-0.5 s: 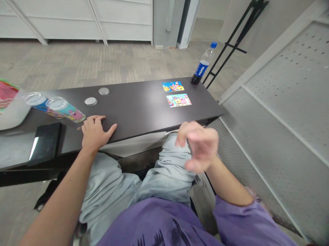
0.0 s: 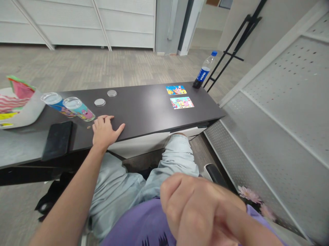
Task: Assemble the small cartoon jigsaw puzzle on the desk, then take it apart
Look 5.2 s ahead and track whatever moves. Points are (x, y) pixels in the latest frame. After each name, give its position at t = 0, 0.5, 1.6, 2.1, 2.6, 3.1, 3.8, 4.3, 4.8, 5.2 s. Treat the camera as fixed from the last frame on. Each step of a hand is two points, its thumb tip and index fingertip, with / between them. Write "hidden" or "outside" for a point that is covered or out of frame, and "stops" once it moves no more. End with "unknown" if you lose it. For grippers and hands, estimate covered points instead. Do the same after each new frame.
blue cartoon jigsaw puzzle: (176, 90) (176, 90) (176, 90) (169, 92) (136, 109) (133, 111) (133, 113) stops
left hand: (124, 123)/(115, 116) (123, 123)/(114, 117) (124, 123)/(115, 117) (124, 124)/(116, 116) (126, 124)/(116, 117) (125, 124)/(117, 116) (126, 124)/(120, 116) (130, 116)/(120, 111) (133, 121)/(124, 118) (128, 119)/(123, 117)

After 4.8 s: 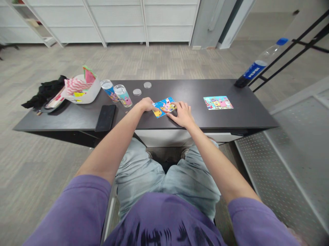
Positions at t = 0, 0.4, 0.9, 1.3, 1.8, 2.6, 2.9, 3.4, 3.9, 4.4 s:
left hand: (162, 113)/(155, 109) (158, 111)/(154, 109) (169, 120)/(156, 102) (167, 119)/(158, 101) (164, 115)/(164, 106) (162, 114)/(160, 97) (171, 115)/(161, 96) (169, 116)/(163, 99) (167, 109)/(166, 101) (167, 102)/(167, 100)
right hand: (168, 114)/(171, 104) (168, 113)/(171, 104) (174, 110)/(174, 103) (171, 111)/(174, 104) (169, 113)/(172, 105) (170, 113)/(172, 105) (170, 113)/(172, 105) (170, 113)/(172, 104) (170, 113)/(172, 104) (174, 103)/(172, 102)

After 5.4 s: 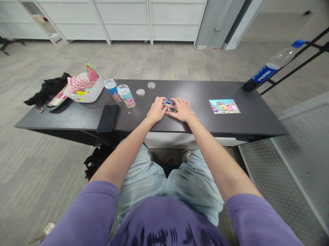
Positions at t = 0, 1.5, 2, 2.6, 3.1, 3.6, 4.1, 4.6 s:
blue cartoon jigsaw puzzle: (170, 105) (170, 107) (171, 106) (178, 109) (189, 99) (184, 93) (181, 92) (181, 91)
clear tube with dark blue cartoon label: (113, 91) (113, 91) (113, 90) (150, 107) (169, 107) (167, 106) (166, 104) (165, 105)
left hand: (165, 107)/(168, 101) (117, 99)/(104, 90) (121, 95)/(112, 90) (153, 113)/(147, 102) (166, 115)/(167, 101) (165, 114)/(167, 101) (164, 112)/(164, 100) (163, 112)/(163, 99)
right hand: (166, 112)/(169, 100) (167, 105)/(169, 106) (168, 104)/(170, 103) (196, 80)/(194, 93) (210, 75)/(200, 88) (200, 73)/(189, 84) (196, 70)/(184, 83) (193, 73)/(183, 83)

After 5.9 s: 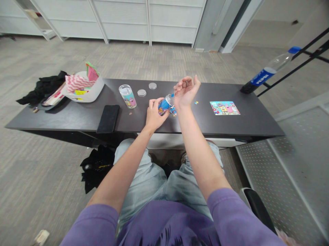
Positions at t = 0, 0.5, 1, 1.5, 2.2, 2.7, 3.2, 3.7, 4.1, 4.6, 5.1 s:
blue cartoon jigsaw puzzle: (173, 111) (173, 111) (169, 109) (169, 110) (169, 110) (176, 115) (177, 98) (174, 117) (174, 117) (166, 112) (169, 113)
clear tube with dark blue cartoon label: (165, 105) (152, 99) (148, 99) (151, 100) (151, 102) (156, 102) (162, 105) (161, 105) (152, 101) stops
left hand: (165, 112)/(164, 100) (159, 101)/(152, 97) (154, 100)/(145, 97) (158, 103)/(149, 99) (159, 104)/(148, 101) (161, 108)/(152, 99) (161, 112)/(159, 99) (161, 112)/(158, 98) (159, 105)/(149, 98) stops
right hand: (202, 70)/(185, 82) (190, 79)/(191, 84) (162, 114)/(163, 102) (164, 111)/(166, 112) (166, 110)/(167, 112) (170, 93)/(177, 104) (186, 84)/(183, 90) (185, 68)/(174, 84) (169, 100)/(177, 94) (163, 114)/(159, 111) (165, 113)/(167, 113)

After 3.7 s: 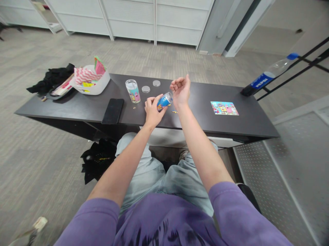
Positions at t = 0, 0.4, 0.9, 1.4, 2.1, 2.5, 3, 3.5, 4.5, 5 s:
blue cartoon jigsaw puzzle: (175, 112) (175, 112) (168, 108) (171, 109) (172, 110) (177, 101) (184, 88) (179, 114) stops
clear tube with dark blue cartoon label: (164, 102) (155, 97) (155, 97) (155, 98) (156, 97) (158, 98) (167, 102) (165, 101) (161, 99) (161, 99)
left hand: (163, 108)/(162, 95) (161, 101)/(153, 94) (162, 100)/(151, 95) (162, 103)/(152, 95) (162, 103)/(152, 95) (163, 104)/(154, 94) (165, 110)/(165, 95) (165, 108)/(161, 94) (165, 106)/(156, 95) (165, 106)/(155, 95)
right hand: (189, 67)/(178, 82) (173, 97)/(179, 92) (165, 110)/(162, 108) (167, 110)/(169, 110) (167, 110)/(169, 113) (167, 107)/(174, 112) (197, 73)/(189, 83) (205, 71)/(187, 82) (177, 119)/(179, 113) (177, 118)/(183, 112)

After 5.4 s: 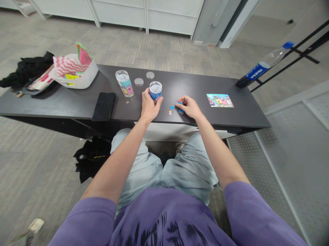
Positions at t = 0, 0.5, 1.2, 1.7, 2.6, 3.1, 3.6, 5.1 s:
left hand: (160, 99)/(150, 88) (161, 100)/(151, 88) (160, 100)/(152, 88) (160, 101)/(146, 86) (170, 113)/(171, 109) (169, 113)/(171, 111) (172, 114)/(174, 108) (175, 110)/(177, 106)
right hand: (175, 105)/(178, 102) (166, 79)/(173, 79) (151, 82)/(152, 82) (170, 118)/(173, 103) (177, 112)/(179, 111) (179, 114)/(184, 114) (182, 114)/(185, 114) (182, 115)/(183, 112)

